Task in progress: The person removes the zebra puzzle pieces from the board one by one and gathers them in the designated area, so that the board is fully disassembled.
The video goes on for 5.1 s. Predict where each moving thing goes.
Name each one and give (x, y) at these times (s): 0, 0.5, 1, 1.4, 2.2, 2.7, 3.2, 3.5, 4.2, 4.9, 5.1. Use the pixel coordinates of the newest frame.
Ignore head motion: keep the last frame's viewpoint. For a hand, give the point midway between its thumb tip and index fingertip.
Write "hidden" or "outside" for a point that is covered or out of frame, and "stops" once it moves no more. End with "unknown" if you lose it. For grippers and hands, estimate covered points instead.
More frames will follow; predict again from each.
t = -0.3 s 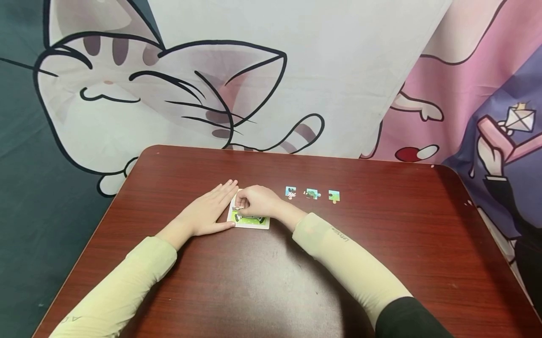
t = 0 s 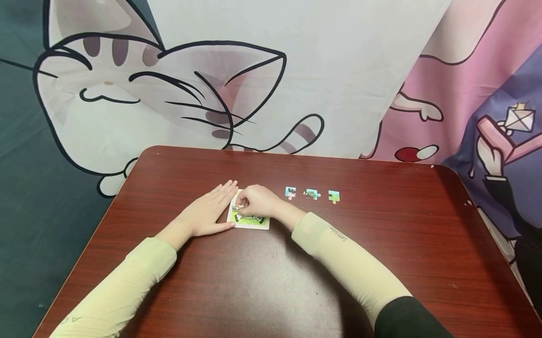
pink puzzle piece with zebra face: (237, 206) (237, 206) (238, 206) (239, 206) (245, 204) (275, 203) (288, 207) stops
right hand: (239, 212) (239, 211) (239, 210) (239, 209) (245, 208) (275, 206) (288, 212) stops

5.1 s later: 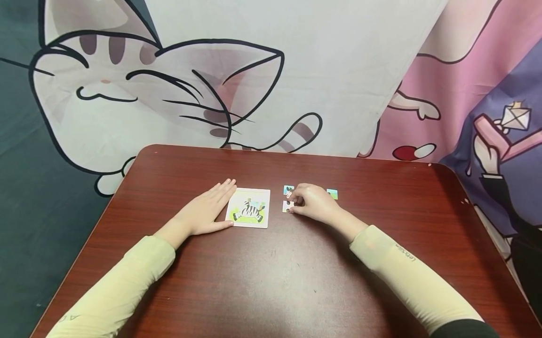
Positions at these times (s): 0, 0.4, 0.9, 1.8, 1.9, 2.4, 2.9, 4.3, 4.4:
right hand: (289, 207) (288, 207) (283, 204) (253, 206) stops

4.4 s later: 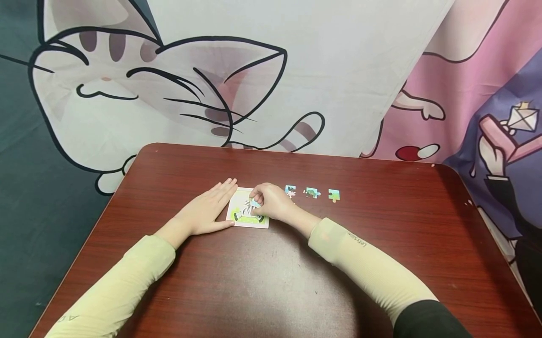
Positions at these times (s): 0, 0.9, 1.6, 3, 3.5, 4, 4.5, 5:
black-and-white striped puzzle piece: (251, 208) (250, 207) (250, 207) (297, 201) (310, 209) stops
right hand: (250, 207) (250, 205) (248, 201) (299, 196) (312, 203) stops

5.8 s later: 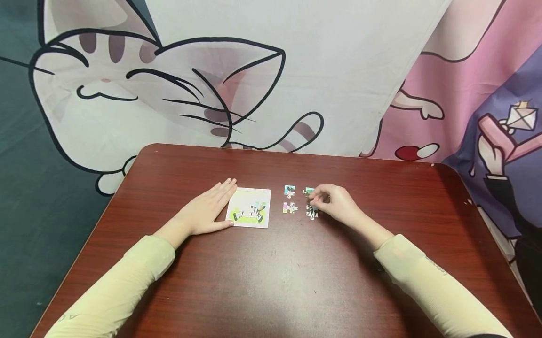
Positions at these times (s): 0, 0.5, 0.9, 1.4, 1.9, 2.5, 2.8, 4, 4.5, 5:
right hand: (311, 202) (291, 201) (277, 202) (266, 203) (260, 205) (258, 207) (258, 208) (259, 209) (259, 210) (262, 206)

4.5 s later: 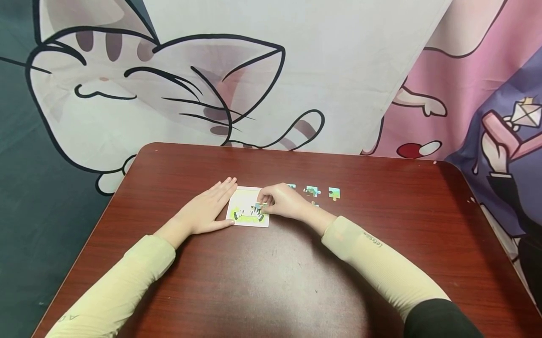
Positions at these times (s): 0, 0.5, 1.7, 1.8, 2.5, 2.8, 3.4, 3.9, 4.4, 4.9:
blue-green puzzle piece with zebra rump: (261, 207) (264, 203) (319, 205) (325, 208) (339, 212) stops
right hand: (260, 209) (263, 205) (321, 209) (326, 212) (338, 216) (337, 214) (337, 213) (337, 211) (334, 208) (302, 205)

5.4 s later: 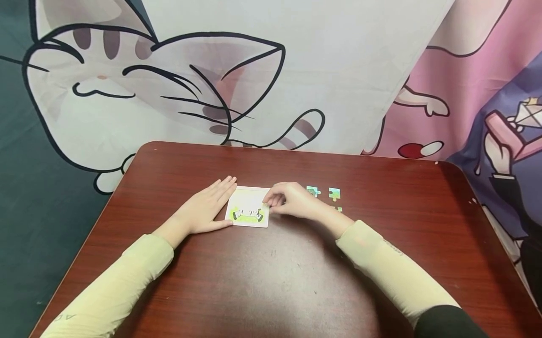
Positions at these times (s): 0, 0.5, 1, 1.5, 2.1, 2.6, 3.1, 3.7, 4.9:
green corner puzzle piece with hoof: (235, 215) (235, 215) (235, 215) (235, 215) (236, 214) (235, 214) (236, 214) (235, 213) (283, 224)
right hand: (267, 209) (245, 211) (236, 212) (235, 213) (235, 214) (235, 213) (236, 213) (232, 212) (283, 222)

